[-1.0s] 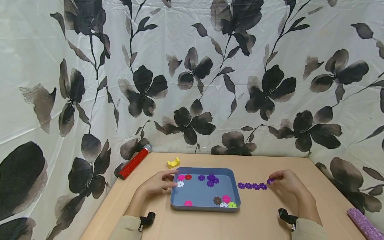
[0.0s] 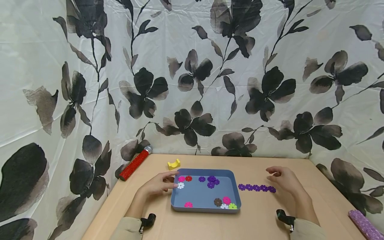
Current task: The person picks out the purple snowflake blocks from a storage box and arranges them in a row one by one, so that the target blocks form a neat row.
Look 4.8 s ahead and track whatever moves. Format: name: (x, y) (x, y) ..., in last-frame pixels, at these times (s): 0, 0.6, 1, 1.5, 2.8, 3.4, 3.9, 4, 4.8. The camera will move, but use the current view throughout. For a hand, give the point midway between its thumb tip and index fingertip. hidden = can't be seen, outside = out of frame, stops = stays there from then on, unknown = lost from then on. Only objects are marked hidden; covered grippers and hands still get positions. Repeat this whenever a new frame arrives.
purple snowflake block: (211, 185) (211, 185) (211, 185) (211, 185) (213, 188) (214, 188) (221, 179) (223, 178) (243, 172)
right hand: (267, 175) (251, 164) (232, 168) (214, 177) (211, 190) (212, 190) (220, 181) (222, 179) (244, 173)

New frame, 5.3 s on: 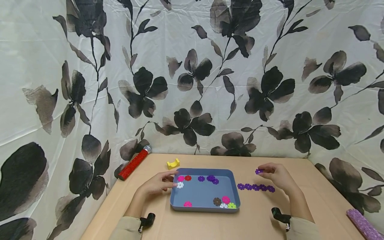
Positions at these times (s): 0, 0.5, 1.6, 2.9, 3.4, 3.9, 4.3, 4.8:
purple snowflake block: (258, 171) (271, 176) (278, 187) stops
right hand: (259, 173) (273, 177) (279, 188) (231, 168) (216, 173) (209, 176) (210, 181) (210, 184)

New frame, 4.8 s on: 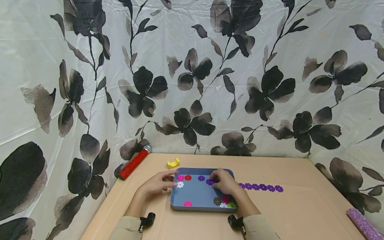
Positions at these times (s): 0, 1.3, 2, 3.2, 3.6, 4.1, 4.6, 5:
purple snowflake block: (214, 180) (236, 163) (257, 164) hidden (288, 189) stops
right hand: (210, 185) (236, 165) (258, 165) unknown

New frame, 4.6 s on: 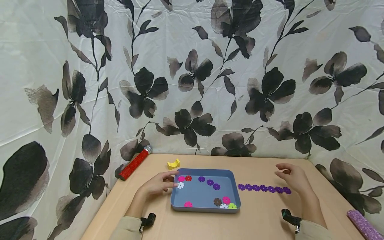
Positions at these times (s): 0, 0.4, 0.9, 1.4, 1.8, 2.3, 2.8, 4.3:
purple snowflake block: (217, 187) (217, 187) (217, 187) (217, 187) (217, 187) (216, 186) (216, 186) (247, 169)
right hand: (276, 170) (252, 163) (226, 170) (214, 177) (212, 183) (213, 187) (214, 189) (247, 170)

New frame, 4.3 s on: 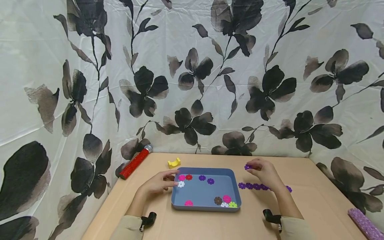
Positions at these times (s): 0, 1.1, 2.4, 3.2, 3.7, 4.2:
purple snowflake block: (247, 167) (281, 173) (296, 190) stops
right hand: (248, 169) (283, 174) (294, 178) (266, 161) (241, 161) (224, 166)

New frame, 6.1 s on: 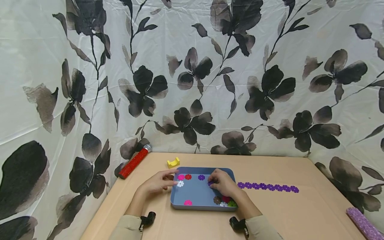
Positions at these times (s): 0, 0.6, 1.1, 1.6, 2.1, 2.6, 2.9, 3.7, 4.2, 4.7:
purple snowflake block: (211, 182) (216, 175) (225, 168) (236, 166) (253, 163) (269, 165) (279, 169) (298, 181) (302, 188) (300, 190)
right hand: (208, 185) (214, 176) (224, 170) (236, 167) (254, 163) (271, 166) (279, 169) (299, 182) (304, 189) (301, 179)

